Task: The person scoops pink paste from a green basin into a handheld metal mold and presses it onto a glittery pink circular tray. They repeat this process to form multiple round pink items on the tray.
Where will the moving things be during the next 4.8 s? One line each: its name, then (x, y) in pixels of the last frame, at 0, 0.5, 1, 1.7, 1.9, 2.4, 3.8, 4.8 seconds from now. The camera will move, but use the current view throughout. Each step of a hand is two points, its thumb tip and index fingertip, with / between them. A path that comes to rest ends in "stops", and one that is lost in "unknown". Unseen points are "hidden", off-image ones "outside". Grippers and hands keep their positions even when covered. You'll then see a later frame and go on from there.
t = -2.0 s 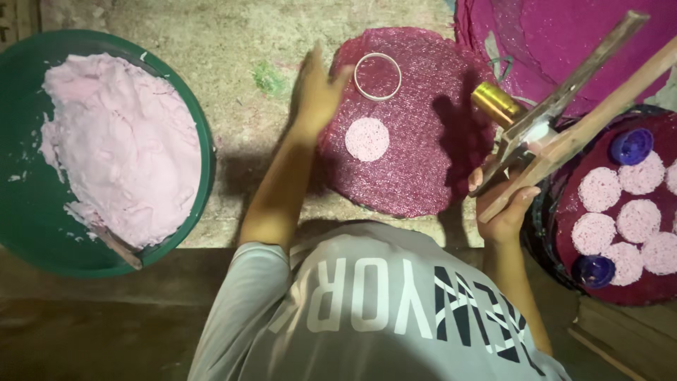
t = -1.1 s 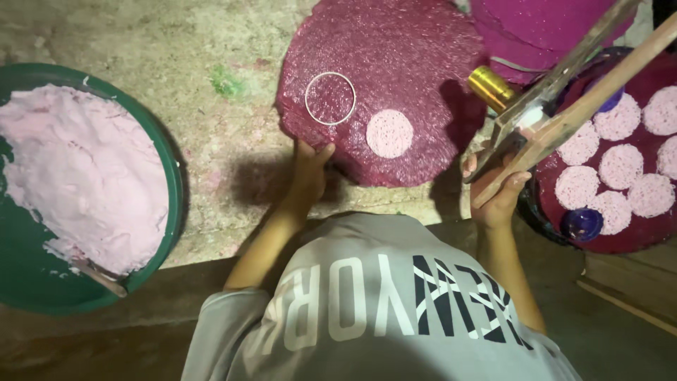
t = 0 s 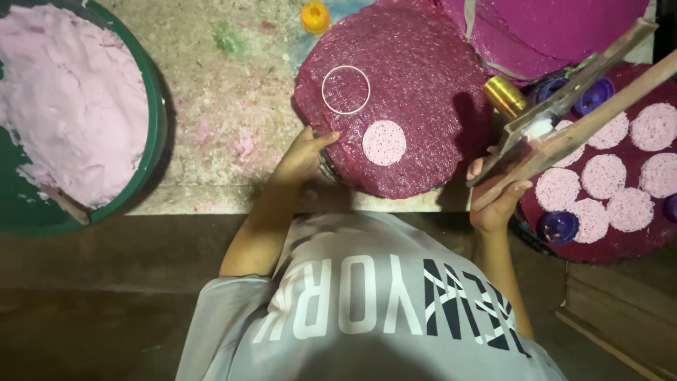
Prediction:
wooden press with brass nozzle: (537, 133) (541, 136) (482, 96) (334, 86) (349, 88) (335, 77) (372, 69) (491, 108)
thin white ring: (346, 90) (345, 88) (350, 95) (339, 104) (337, 106) (337, 106) (337, 106) (348, 78)
left hand: (335, 129)/(334, 113) (344, 123)/(344, 111) (357, 91)/(353, 53) (228, 30)/(258, 46) (254, 36)/(277, 50) (235, 14)/(263, 33) (294, 57)/(320, 65) (355, 115)/(330, 30)
right hand: (531, 192)/(518, 145) (533, 195)/(496, 155) (486, 160)/(466, 126) (364, 92)/(390, 127) (378, 88)/(402, 119) (366, 85)/(387, 111) (404, 87)/(407, 115) (490, 147)/(458, 144)

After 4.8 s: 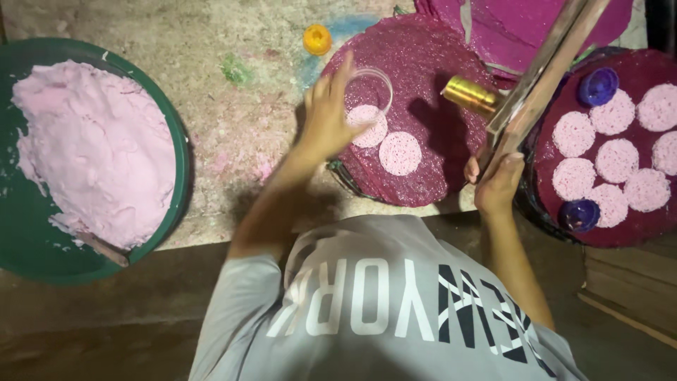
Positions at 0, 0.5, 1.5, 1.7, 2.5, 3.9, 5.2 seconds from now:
wooden press with brass nozzle: (515, 111) (394, 246) (356, 137) (326, 122) (81, 203) outside outside
thin white ring: (369, 92) (374, 49) stops
wooden spatula: (104, 249) (104, 249) (104, 249) (104, 249) (104, 249) (104, 249) (7, 217)
left hand: (378, 127)/(353, 49) (405, 257)/(433, 217) (351, 193)/(355, 174) (332, 169)/(323, 138) (145, 228)/(126, 213) (50, 238)/(42, 231) (8, 234)/outside
right hand: (518, 150)/(483, 148) (457, 203)/(480, 189) (455, 154)/(450, 110) (417, 190)/(397, 114) (143, 126)/(87, 119) (234, 106)/(221, 96) (59, 207)/(71, 196)

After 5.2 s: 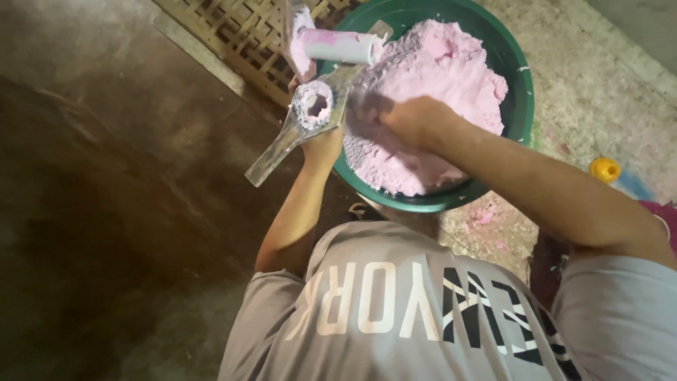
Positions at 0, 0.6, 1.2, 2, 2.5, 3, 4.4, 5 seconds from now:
wooden press with brass nozzle: (314, 85) (401, 117) (394, 114) (410, 117) (426, 123) (395, 80) (602, 300) (665, 357)
wooden spatula: (379, 106) (498, 133) (497, 155) (480, 158) (477, 159) (433, 152) (406, 150) (406, 150)
left hand: (342, 105)/(331, 91) (416, 124)/(422, 85) (408, 131)/(413, 86) (419, 145)/(420, 88) (434, 141)/(440, 101) (416, 97)/(408, 53) (538, 301)/(561, 296) (607, 287)/(641, 267)
right hand: (393, 128)/(401, 128) (531, 143)/(514, 132) (556, 190)/(542, 168) (509, 190)/(506, 171) (504, 180)/(504, 165) (446, 169)/(448, 136) (671, 380)/outside outside/(615, 356)

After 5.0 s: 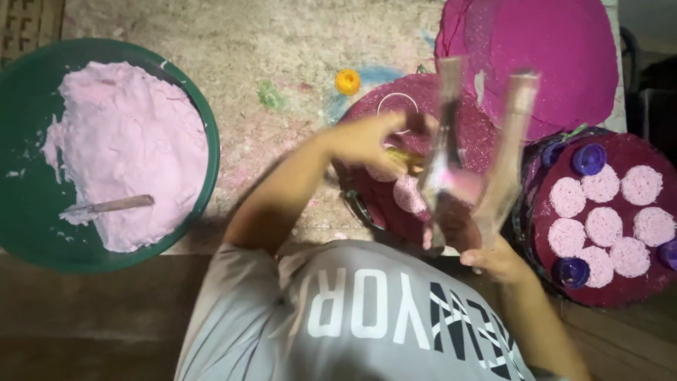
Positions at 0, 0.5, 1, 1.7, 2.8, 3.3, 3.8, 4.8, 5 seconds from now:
wooden press with brass nozzle: (460, 182) (511, 187) (492, 185) (421, 178) (396, 147) (409, 150) (400, 143) (491, 156) (512, 171)
thin white ring: (398, 112) (398, 112) (377, 163) (376, 171) (376, 171) (376, 171) (376, 171) (380, 176) (386, 148)
left hand: (396, 162)/(409, 121) (347, 170)/(348, 164) (367, 203)/(376, 182) (358, 110)/(382, 94) (330, 76)/(340, 87) (338, 89)/(351, 95) (339, 74)/(354, 76) (380, 203)/(375, 141) (379, 171)/(365, 113)
right hand: (464, 261)/(436, 211) (484, 248)/(476, 202) (478, 249)/(463, 201) (470, 199)/(434, 217) (425, 165)/(424, 185) (437, 165)/(443, 198) (430, 160)/(430, 186) (519, 191)/(473, 173) (535, 213)/(495, 182)

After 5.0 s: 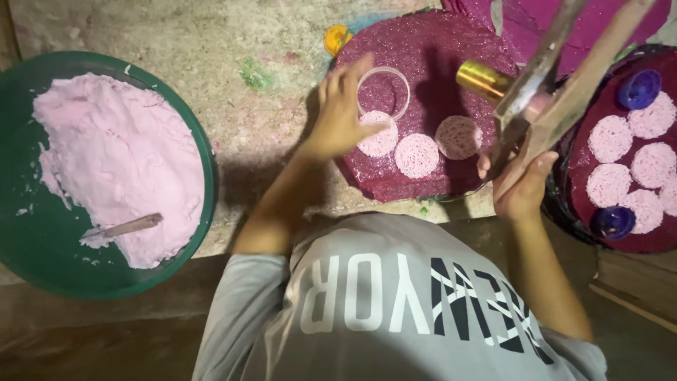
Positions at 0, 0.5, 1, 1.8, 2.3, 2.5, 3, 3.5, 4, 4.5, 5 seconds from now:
wooden press with brass nozzle: (534, 108) (550, 132) (466, 102) (388, 90) (374, 82) (386, 90) (398, 69) (429, 47) (508, 97) (530, 117) (546, 109)
thin white ring: (383, 95) (380, 93) (371, 107) (371, 107) (371, 107) (371, 107) (371, 107) (371, 105) (368, 107) (370, 110) (391, 68)
left hand: (378, 124)/(354, 57) (360, 126)/(358, 98) (371, 104)/(363, 67) (287, 38)/(311, 56) (276, 18)/(300, 39) (292, 28)/(313, 45) (310, 5)/(332, 18) (350, 68)/(357, 59) (355, 127)/(377, 103) (365, 138)/(364, 66) (389, 109)/(396, 16)
right hand: (560, 160)/(514, 122) (575, 188)/(529, 149) (499, 143)/(467, 153) (421, 91)/(438, 118) (407, 89)/(421, 112) (418, 89)/(437, 120) (434, 75)/(446, 100) (462, 68)/(453, 95) (527, 128)/(486, 131) (543, 150)/(500, 151) (553, 149)/(517, 138)

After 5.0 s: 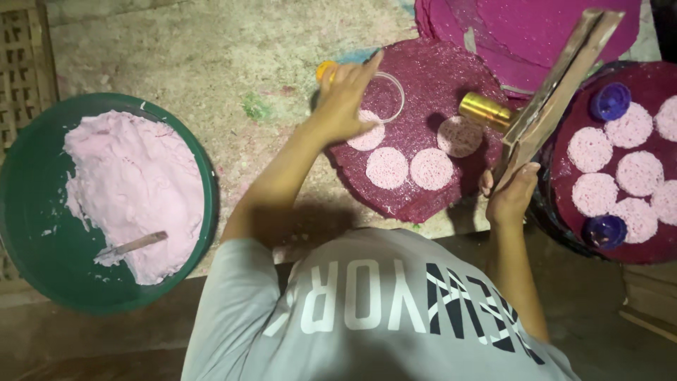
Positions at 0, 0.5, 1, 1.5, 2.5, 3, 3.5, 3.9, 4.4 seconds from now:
wooden press with brass nozzle: (527, 127) (388, 267) (295, 336) (70, 225) (30, 244) (9, 243) (27, 240) (96, 208) (70, 217)
thin white ring: (380, 97) (379, 58) stops
wooden spatula: (134, 244) (134, 244) (134, 244) hidden hidden hidden (19, 178) (77, 222) (46, 238)
left hand: (381, 134)/(381, 53) (385, 252)/(406, 219) (313, 246)/(321, 233) (84, 250)/(72, 236) (61, 241)/(45, 239) (55, 241)/(43, 240) (43, 232)/(10, 222) (110, 220)/(98, 206) (94, 222)/(47, 201)
right hand: (538, 163)/(504, 156) (445, 264)/(468, 243) (375, 373)/(382, 334) (32, 181)/outside (104, 177)/(116, 172) (71, 147)/(78, 140) (13, 176)/(15, 174) (100, 215)/(82, 209) (64, 237)/(46, 230)

